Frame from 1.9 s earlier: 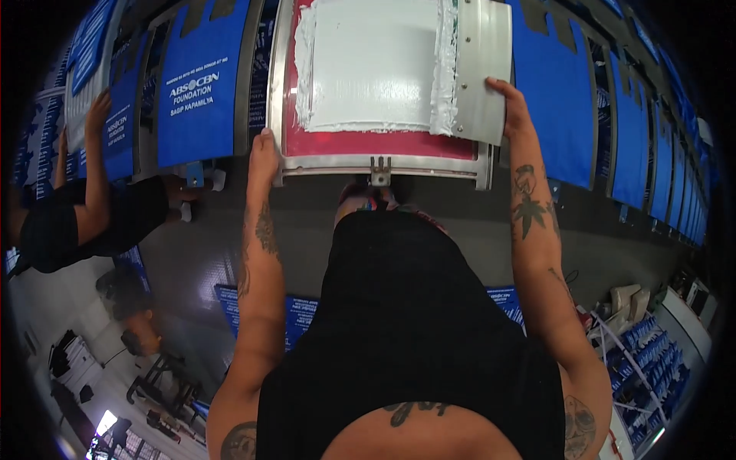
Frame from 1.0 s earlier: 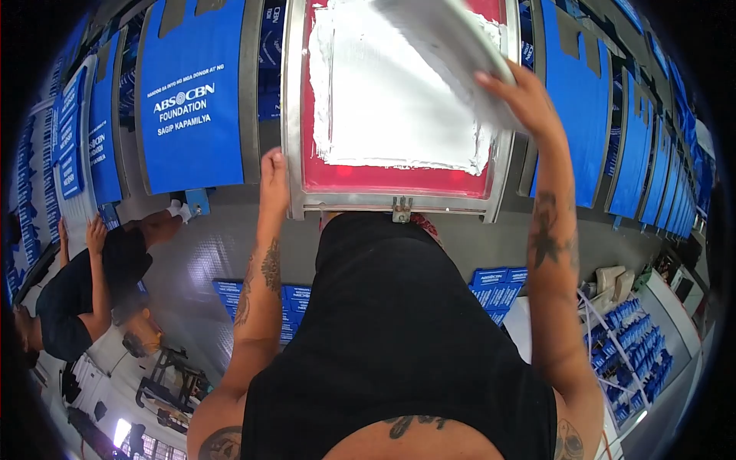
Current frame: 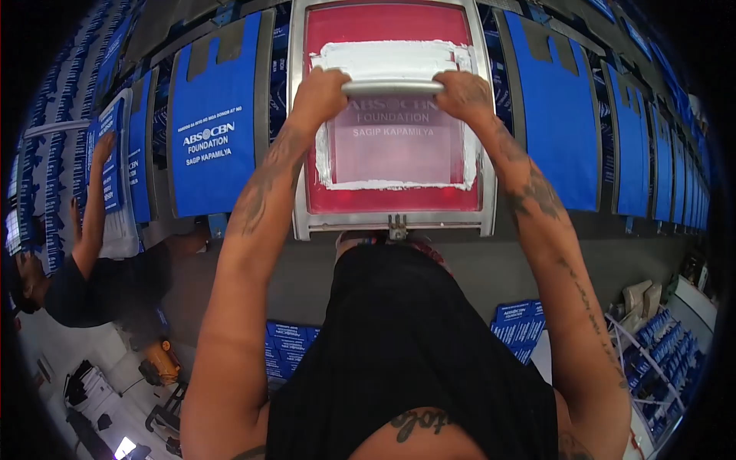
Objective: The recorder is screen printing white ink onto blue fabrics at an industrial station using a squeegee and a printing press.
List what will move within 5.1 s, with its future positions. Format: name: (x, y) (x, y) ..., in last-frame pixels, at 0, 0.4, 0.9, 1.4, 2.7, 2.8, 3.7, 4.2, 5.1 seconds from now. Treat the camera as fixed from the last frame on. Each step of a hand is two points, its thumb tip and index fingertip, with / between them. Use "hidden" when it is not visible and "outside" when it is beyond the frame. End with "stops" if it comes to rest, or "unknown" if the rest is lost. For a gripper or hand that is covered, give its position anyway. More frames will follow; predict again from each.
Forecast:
metal squeegee: (392, 89) (396, 116) (391, 33) (369, 44) (409, 199) (420, 163) (506, 125) (496, 108) (509, 128)
red printing screen with aluminum frame: (393, 110) (393, 110) (393, 110) (386, 106) (394, 116) (396, 118) (419, 109) (423, 103) (413, 112)
left hand: (340, 98)/(347, 86) (343, 129)/(351, 115) (346, 47)/(345, 36) (387, 229)/(398, 247) (411, 252)/(393, 269) (372, 219)/(368, 228) (314, 172)/(320, 180) (318, 161)/(319, 169) (329, 177)/(330, 185)
right hand: (443, 101)/(441, 91) (445, 127)/(441, 118) (431, 46)/(425, 28) (418, 46)/(411, 36) (441, 210)/(430, 190) (461, 181)/(454, 166) (515, 136)/(508, 130) (507, 118)/(496, 118) (516, 146)/(505, 144)

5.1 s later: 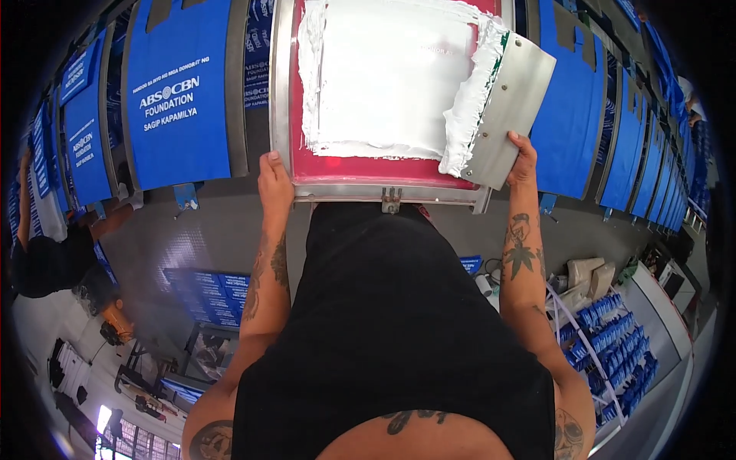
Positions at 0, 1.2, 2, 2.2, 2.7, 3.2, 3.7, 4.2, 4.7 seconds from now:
metal squeegee: (506, 110) (394, 77) (393, 124) (390, 145) outside (390, 6) outside (401, 51) (433, 108)
left hand: (274, 154)/(276, 157) (328, 81)/(336, 69) (327, 124)/(335, 111) (327, 146)/(335, 136) outside (363, 198)/(359, 215) (384, 212)/(387, 232) (392, 206)/(392, 226) (349, 181)/(340, 190)
right hand: (510, 137)/(496, 124) (449, 98)/(448, 86) (449, 139)/(448, 124) (438, 165)/(438, 150) outside (428, 17)/outside outside (439, 57)/(423, 45) (469, 143)/(473, 125)

